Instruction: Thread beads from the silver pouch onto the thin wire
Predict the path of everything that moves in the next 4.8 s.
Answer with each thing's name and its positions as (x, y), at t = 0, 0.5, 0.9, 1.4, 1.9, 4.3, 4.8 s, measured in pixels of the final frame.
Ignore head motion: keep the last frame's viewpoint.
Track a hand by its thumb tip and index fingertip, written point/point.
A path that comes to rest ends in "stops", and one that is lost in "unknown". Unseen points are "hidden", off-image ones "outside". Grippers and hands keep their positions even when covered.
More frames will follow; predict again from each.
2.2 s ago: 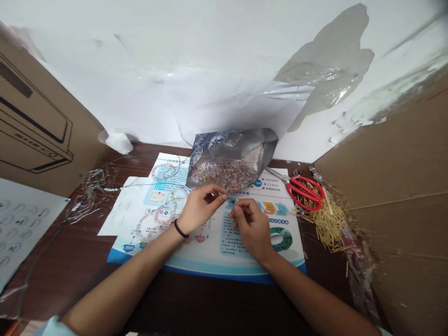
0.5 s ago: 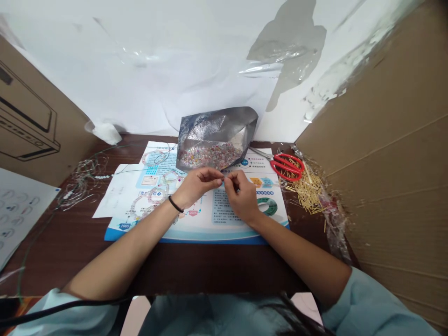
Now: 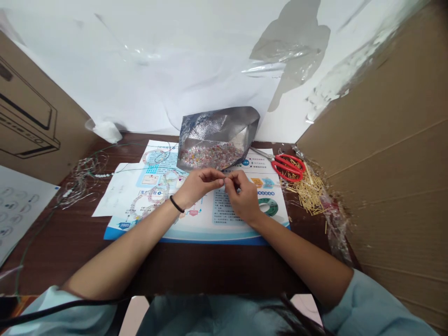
thin wire: (225, 176) (225, 176) (221, 176) (222, 176) (218, 168) (220, 176) (221, 170)
left hand: (228, 183)/(225, 180) (227, 182)/(225, 179) (225, 180)/(220, 182) (229, 184)/(217, 181) (217, 166)/(206, 166) (221, 181)/(220, 183) (206, 199)/(216, 187)

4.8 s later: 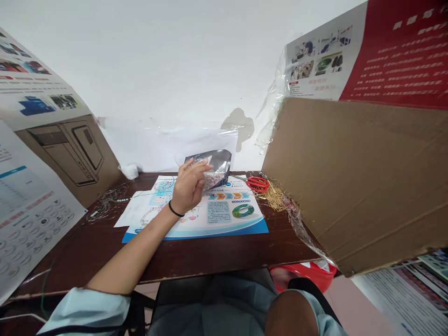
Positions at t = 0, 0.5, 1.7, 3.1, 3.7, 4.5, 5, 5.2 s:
thin wire: (209, 169) (213, 179) (216, 187) (209, 190) stops

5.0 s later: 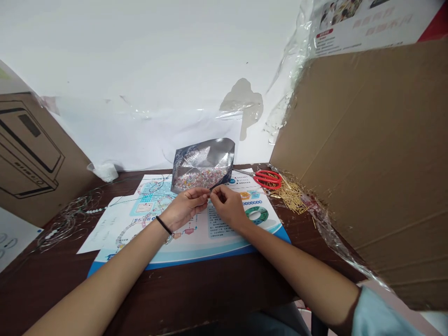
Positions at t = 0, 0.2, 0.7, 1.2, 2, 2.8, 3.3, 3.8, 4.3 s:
thin wire: (210, 192) (210, 192) (210, 192) (211, 194) (209, 194) (206, 190) (200, 189) (209, 188) (210, 192)
left hand: (210, 197)/(208, 192) (211, 197)/(208, 192) (211, 196)/(208, 192) (212, 197)/(209, 193) (211, 195)/(210, 193) (199, 178)/(195, 184) (177, 172)/(173, 176) (201, 185)/(201, 187) (198, 189)/(205, 190)

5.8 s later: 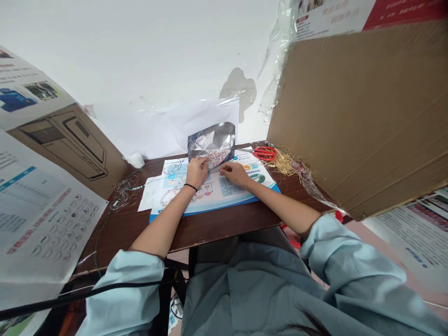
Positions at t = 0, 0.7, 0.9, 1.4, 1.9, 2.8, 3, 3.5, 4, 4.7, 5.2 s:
left hand: (206, 164)/(211, 159) (220, 164)/(218, 163) (221, 165)/(216, 165) (221, 164)/(220, 166) (222, 165)/(220, 166) (221, 164)/(219, 166) (222, 164)/(219, 166) (222, 165)/(219, 165) (222, 165)/(220, 166) (222, 164)/(220, 169) (205, 156)/(206, 162)
right hand: (221, 171)/(220, 173) (221, 161)/(224, 165) (220, 163)/(223, 167) (225, 161)/(226, 165) (224, 165)/(220, 165) (223, 167)/(223, 170) (223, 168)/(223, 170) (223, 167)/(223, 170) (222, 167)/(221, 169) (221, 166)/(217, 166) (223, 167)/(221, 169)

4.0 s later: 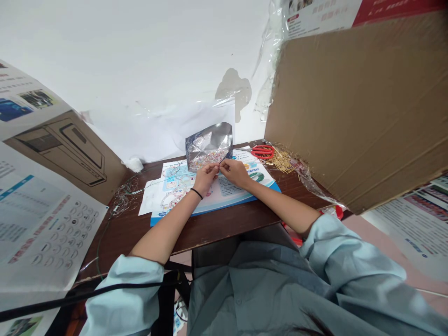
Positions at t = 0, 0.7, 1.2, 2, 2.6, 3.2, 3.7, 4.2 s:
left hand: (221, 166)/(219, 167) (221, 165)/(219, 170) (203, 157)/(204, 163) (214, 164)/(216, 170) (213, 169)/(211, 177) (206, 171)/(208, 176) (201, 169)/(205, 172) (219, 167)/(214, 167)

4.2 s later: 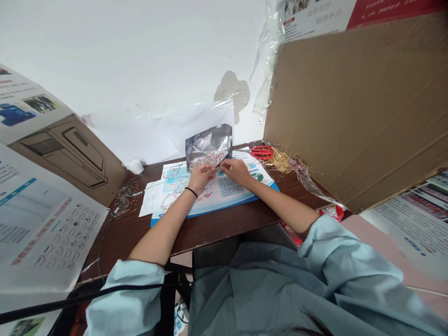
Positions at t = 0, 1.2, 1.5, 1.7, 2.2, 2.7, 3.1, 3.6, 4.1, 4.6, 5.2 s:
left hand: (218, 168)/(214, 168) (221, 169)/(216, 168) (220, 169)/(215, 168) (220, 169)/(215, 167) (220, 168)/(215, 167) (221, 169)/(215, 167) (220, 169)/(215, 167) (221, 170)/(217, 168) (220, 165)/(217, 169) (214, 163)/(213, 168) (195, 153)/(193, 159)
right hand: (221, 168)/(219, 169) (221, 168)/(220, 171) (221, 168)/(221, 171) (221, 168)/(220, 171) (220, 167)/(220, 171) (220, 168)/(220, 171) (220, 168)/(220, 171) (220, 168)/(220, 171) (219, 169)/(216, 169) (220, 168)/(219, 169) (228, 162)/(227, 164)

